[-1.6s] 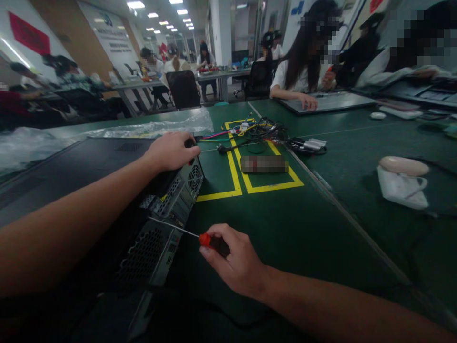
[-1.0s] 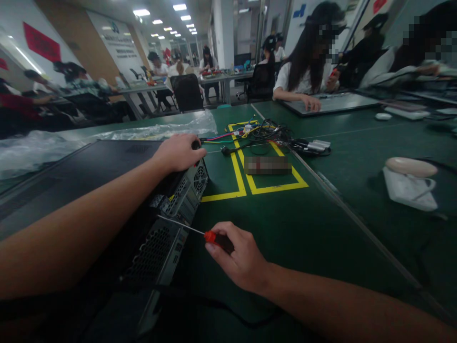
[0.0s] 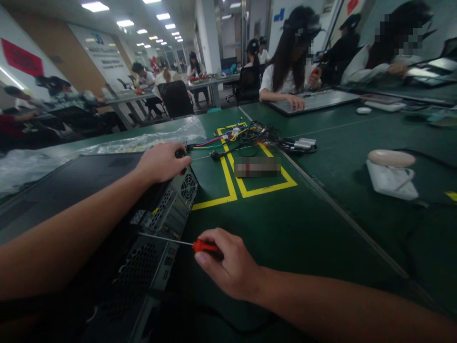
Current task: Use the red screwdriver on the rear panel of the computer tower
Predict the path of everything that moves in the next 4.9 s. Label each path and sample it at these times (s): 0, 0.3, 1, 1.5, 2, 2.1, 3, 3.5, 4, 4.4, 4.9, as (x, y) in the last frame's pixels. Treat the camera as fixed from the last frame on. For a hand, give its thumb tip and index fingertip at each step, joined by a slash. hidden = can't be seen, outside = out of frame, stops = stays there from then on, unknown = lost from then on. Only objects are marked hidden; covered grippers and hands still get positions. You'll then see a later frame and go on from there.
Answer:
left hand: (190, 158)/(187, 155) (190, 158)/(187, 155) (192, 158)/(186, 155) (191, 158)/(187, 155) (190, 158)/(186, 154) (190, 157)/(187, 155) (190, 158)/(187, 154) (190, 158)/(187, 154) (197, 180)/(197, 167) (202, 195)/(206, 187) (201, 194)/(206, 188)

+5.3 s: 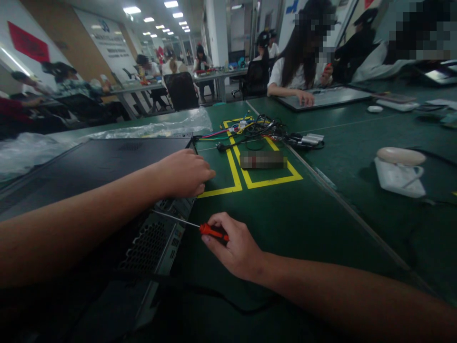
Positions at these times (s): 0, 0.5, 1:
left hand: (206, 185)/(210, 180) (214, 181)/(218, 177) (214, 182)/(219, 178)

